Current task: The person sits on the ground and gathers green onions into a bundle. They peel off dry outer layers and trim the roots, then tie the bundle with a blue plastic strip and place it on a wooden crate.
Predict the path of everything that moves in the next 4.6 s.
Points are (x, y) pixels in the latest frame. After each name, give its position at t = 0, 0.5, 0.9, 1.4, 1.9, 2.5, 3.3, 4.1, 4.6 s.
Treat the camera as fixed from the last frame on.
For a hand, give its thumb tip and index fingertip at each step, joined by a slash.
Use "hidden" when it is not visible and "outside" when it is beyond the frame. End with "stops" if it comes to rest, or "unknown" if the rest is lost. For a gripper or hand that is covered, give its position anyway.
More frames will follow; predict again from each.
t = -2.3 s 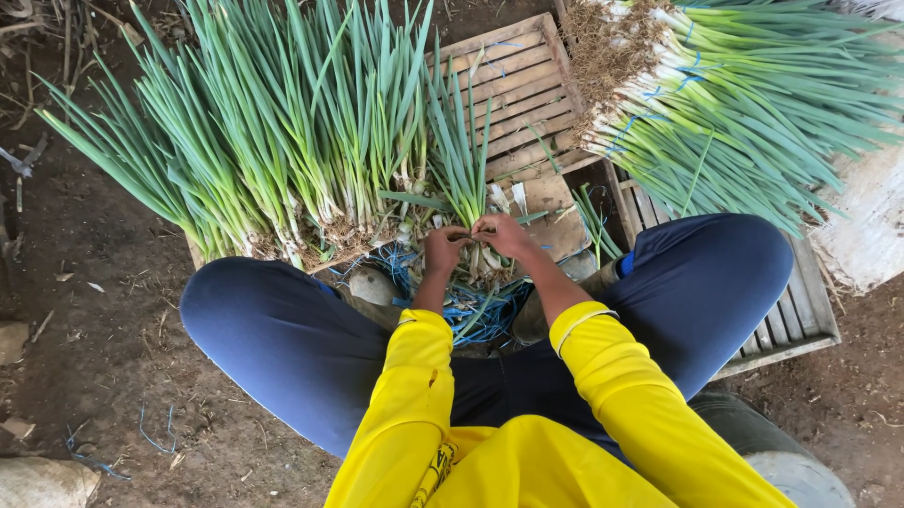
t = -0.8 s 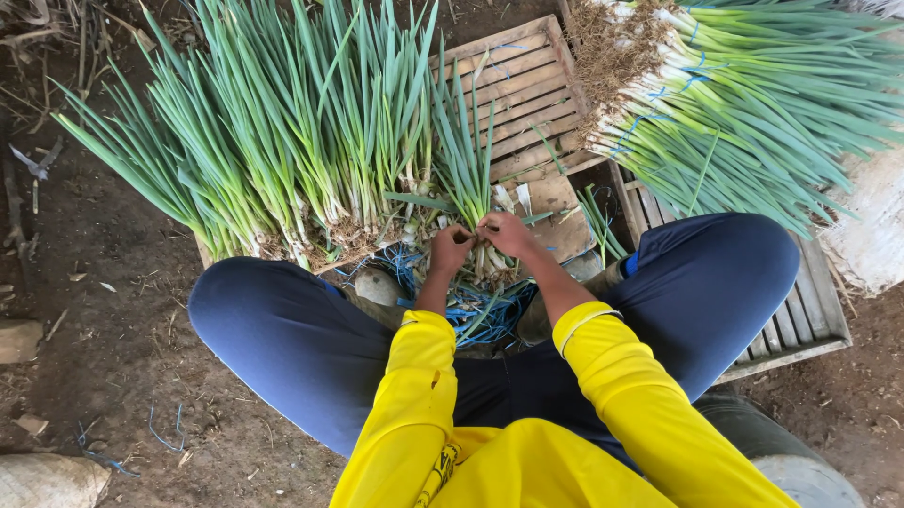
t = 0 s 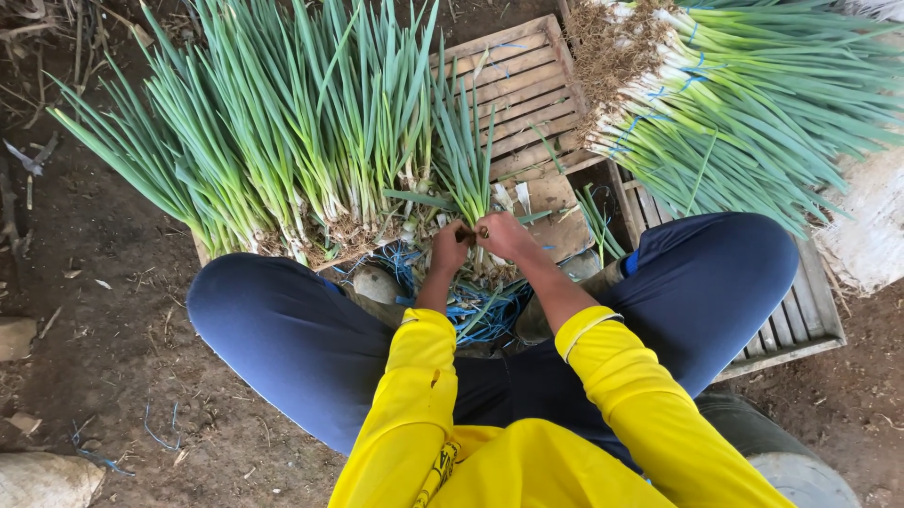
small bundle of green onions: (469, 185) (469, 185) (469, 186) (470, 185) (469, 182) (469, 184) (480, 166) (558, 83) (570, 20)
left hand: (470, 231)/(471, 234) (467, 232)/(470, 233) (467, 235)/(471, 234) (468, 236)/(471, 236) (462, 236)/(467, 236) (453, 229)/(449, 228) (512, 208)/(490, 209) (507, 162)/(501, 139) (508, 163)/(514, 140)
right hand: (479, 236)/(478, 234) (478, 236)/(477, 232) (480, 239)/(477, 237) (476, 234)/(477, 233) (485, 231)/(486, 232) (488, 239)/(490, 235) (482, 252)/(513, 219) (543, 145)/(569, 131) (573, 98)/(592, 89)

